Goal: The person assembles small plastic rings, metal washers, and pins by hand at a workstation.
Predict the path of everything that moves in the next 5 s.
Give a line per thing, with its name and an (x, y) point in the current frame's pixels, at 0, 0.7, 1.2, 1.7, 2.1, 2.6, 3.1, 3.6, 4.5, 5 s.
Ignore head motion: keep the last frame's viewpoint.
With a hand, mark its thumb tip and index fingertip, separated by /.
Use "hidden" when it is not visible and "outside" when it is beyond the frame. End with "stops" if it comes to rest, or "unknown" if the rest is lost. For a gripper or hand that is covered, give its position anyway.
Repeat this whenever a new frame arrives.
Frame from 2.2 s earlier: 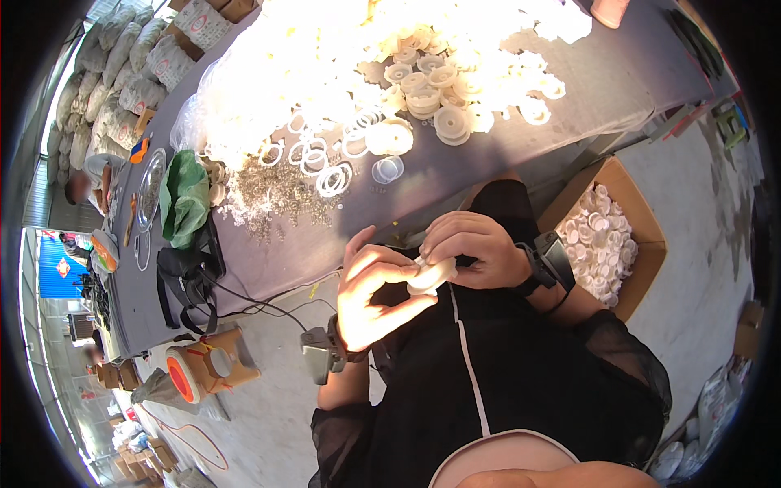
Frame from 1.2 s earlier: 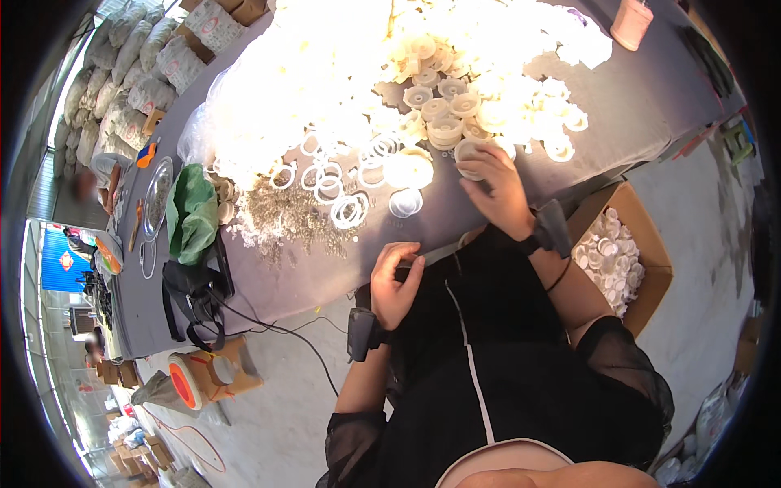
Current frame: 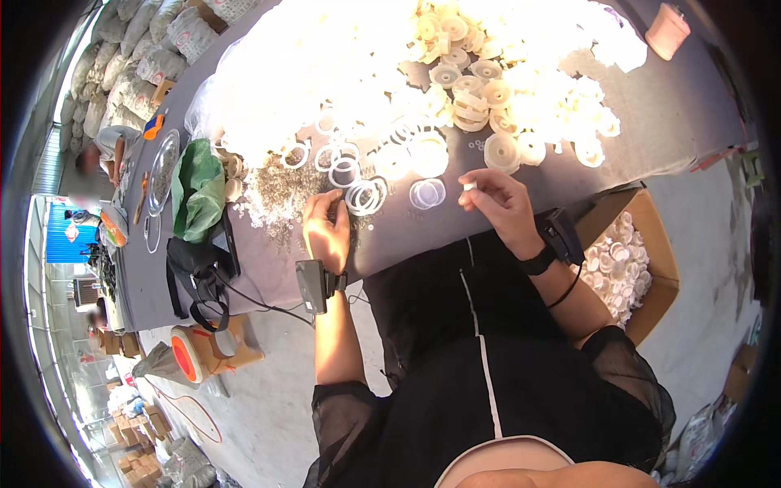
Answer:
small white plastic pin: (470, 187) (446, 215) (416, 210) (410, 202) (406, 204) hidden hidden hidden hidden hidden
white plastic ring: (362, 196) hidden hidden hidden hidden (384, 192) (372, 197) (392, 240) (391, 214) (390, 201)
left hand: (341, 203)/(340, 193) (398, 198)/(397, 187) (408, 209)/(407, 200) (403, 208)/(393, 184) (401, 208)/(397, 189) (385, 211)/(385, 198) (377, 206)/(375, 197) (382, 219)/(386, 211) (385, 190)/(386, 183) (421, 191)/(420, 174)
right hand: (471, 193)/(462, 182) (452, 207)/(444, 200) (423, 204)/(416, 200) (416, 208)/(407, 200) (418, 203)/(409, 196) (409, 208)/(403, 202) (398, 207)/(391, 206) (407, 221)/(395, 213) (430, 188)/(422, 181) (443, 181)/(437, 171)

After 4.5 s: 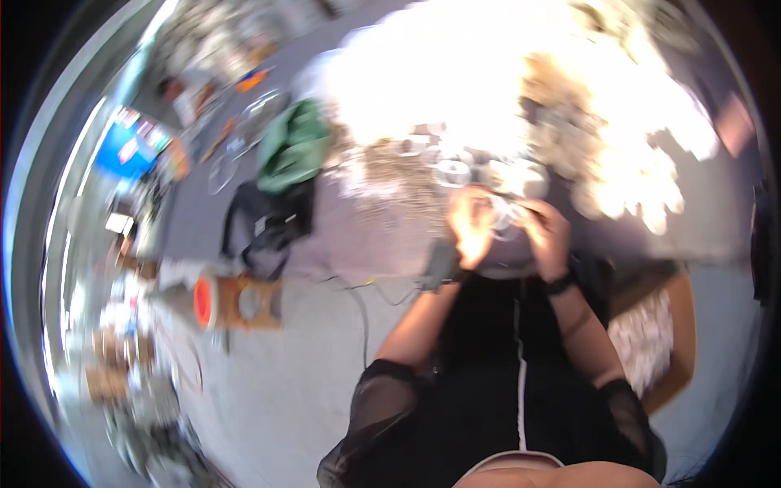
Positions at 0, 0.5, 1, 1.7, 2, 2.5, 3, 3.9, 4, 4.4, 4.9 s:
white round plastic cap: (534, 182) (534, 182) (534, 182) (564, 177) (560, 201) (547, 215) (537, 225) (554, 231) (546, 231) (549, 236) (518, 260)
small white plastic pin: hidden hidden (569, 235) (581, 211) (563, 213) hidden hidden hidden hidden hidden hidden
left hand: (489, 201)/(491, 195) (521, 211)/(524, 196) (555, 225)/(560, 219) (560, 177)/(561, 166) (555, 198)/(551, 195) (543, 217)/(534, 213) (531, 232)/(523, 226) (413, 209)/(413, 207) (381, 209)/(381, 205) (384, 203)/(381, 200) (495, 243)/(497, 233)
right hand: (525, 212)/(519, 204) (540, 209)/(536, 199) (576, 239)/(569, 227) (589, 219)/(582, 205) (572, 220)/(566, 205) (554, 235)/(548, 221) (543, 243)/(544, 227) (560, 237)/(548, 225) (556, 238)/(541, 225) (554, 236)/(545, 224) (527, 260)/(531, 248)

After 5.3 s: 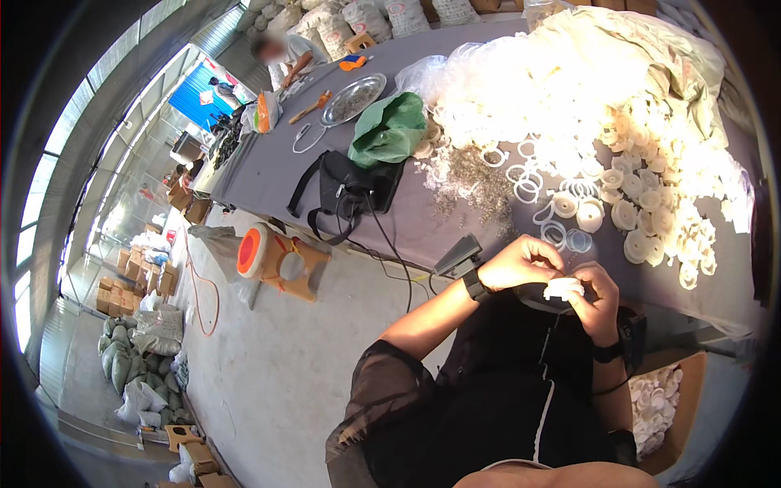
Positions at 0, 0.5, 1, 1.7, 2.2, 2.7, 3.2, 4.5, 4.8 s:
white round plastic cap: (564, 289) (570, 282) (568, 285) (571, 279) (572, 283) (678, 261) (668, 274) stops
left hand: (555, 278)/(560, 273) (557, 268)/(563, 270) (559, 282)/(567, 276) (564, 285)/(568, 272) (561, 282)/(568, 269) (558, 256)/(565, 244) (544, 177)/(545, 169) (565, 241)/(571, 236) (529, 208)/(531, 201)
right hand: (566, 294)/(575, 281) (571, 285)/(577, 275) (570, 286)/(578, 277) (570, 286)/(580, 277) (573, 283)/(585, 276) (675, 267)/(686, 255) (679, 279)/(694, 268) (603, 274)/(602, 266) (610, 270)/(605, 266)

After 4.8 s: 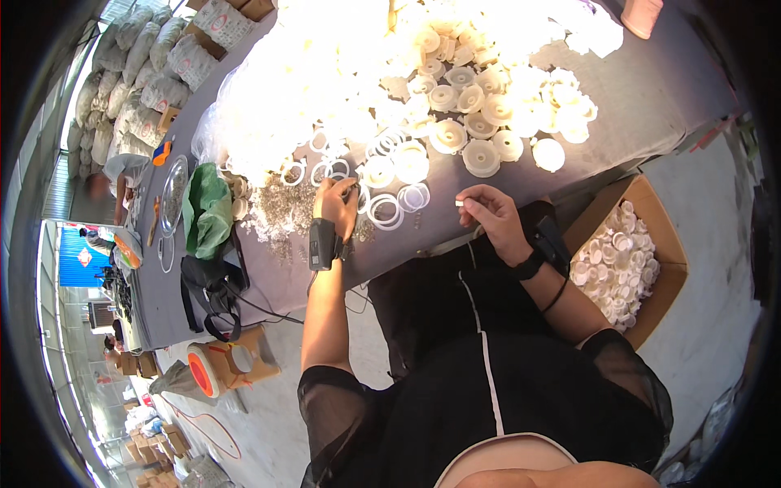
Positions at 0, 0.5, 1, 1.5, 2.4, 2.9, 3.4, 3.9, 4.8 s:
white round plastic cap: (411, 162) (411, 162) (411, 162) (411, 162) (403, 166) (424, 206) (425, 224) (429, 230) (437, 237)
small white plastic pin: (460, 204) (444, 209) (433, 222) (435, 220) (448, 192) hidden hidden hidden hidden
left hand: (355, 194)/(354, 185) (366, 205)/(361, 190) (421, 232)/(419, 223) (428, 226)/(428, 217) (416, 179)/(400, 148) (421, 222)/(423, 193) (423, 240)/(424, 213) (424, 247)/(424, 218) (429, 249)/(427, 220)
right hand: (466, 202)/(459, 202) (452, 209)/(448, 205) (443, 221)/(435, 217) (443, 222)/(434, 219) (456, 201)/(450, 187) (441, 224)/(432, 216) (440, 232)/(433, 226) (439, 238)/(436, 213) (437, 241)/(437, 228)

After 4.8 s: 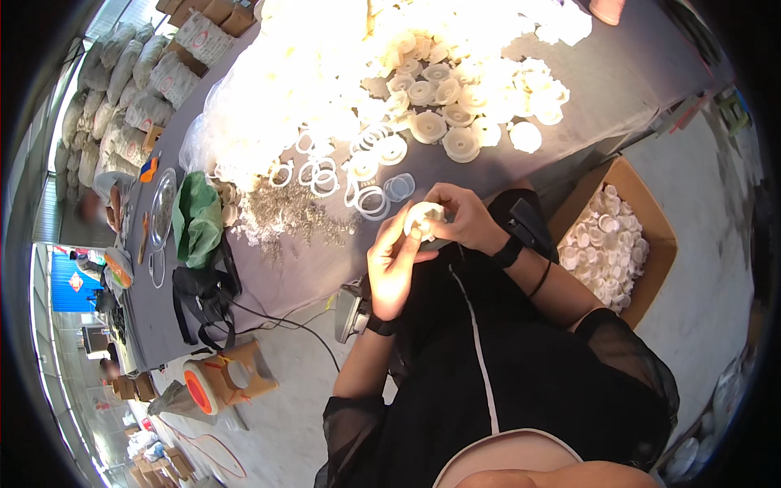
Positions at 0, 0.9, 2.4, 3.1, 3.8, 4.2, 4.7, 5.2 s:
white round plastic cap: (423, 221) (432, 204) (414, 262) (414, 248) (519, 96) hidden hidden hidden
left hand: (417, 231)/(413, 205) (279, 230)/(277, 227) (410, 276)/(405, 245) (400, 255)/(395, 242) (354, 176)/(354, 165) (331, 154)/(327, 150) (431, 187)/(434, 171) (428, 144)/(425, 127)
right hand: (425, 225)/(423, 212) (435, 202)/(431, 194) (423, 258)/(426, 253) (423, 250)/(417, 235) (519, 114)/(522, 96) (504, 128)/(500, 113) (436, 181)/(428, 169) (458, 168)/(454, 160)

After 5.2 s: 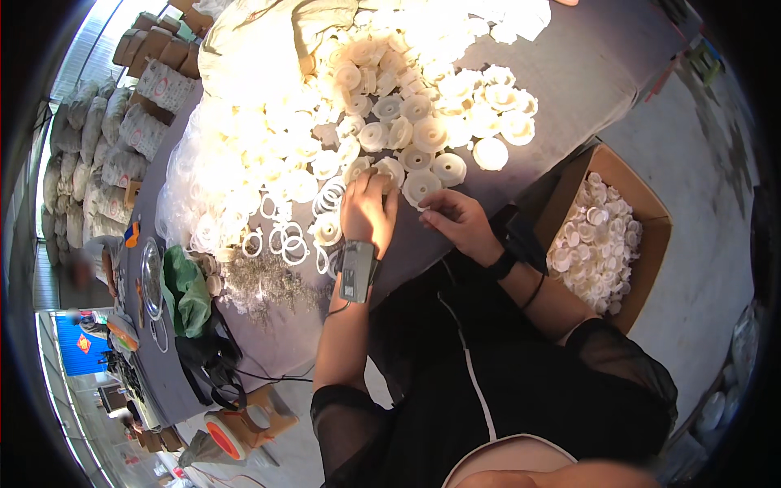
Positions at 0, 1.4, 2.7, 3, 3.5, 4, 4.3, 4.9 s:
white round plastic cap: (388, 172) (388, 178) (391, 246) (383, 234) stops
small white plastic pin: (422, 210) (412, 223) (398, 249) (404, 241) (396, 248) (385, 256) (383, 259) (368, 261)
left hand: (391, 192)/(384, 175) (383, 205)/(392, 178) (389, 243)/(379, 232) (344, 240)/(341, 233) (349, 247)/(345, 237) (373, 259)/(368, 249) (373, 265)/(368, 256) (362, 271)/(354, 260)
right hand: (427, 215)/(421, 206) (419, 227)/(414, 220) (405, 246)/(403, 244) (405, 241)/(404, 238) (398, 246)/(395, 239) (391, 250)/(385, 249) (385, 250)/(381, 247) (375, 257)/(364, 252)

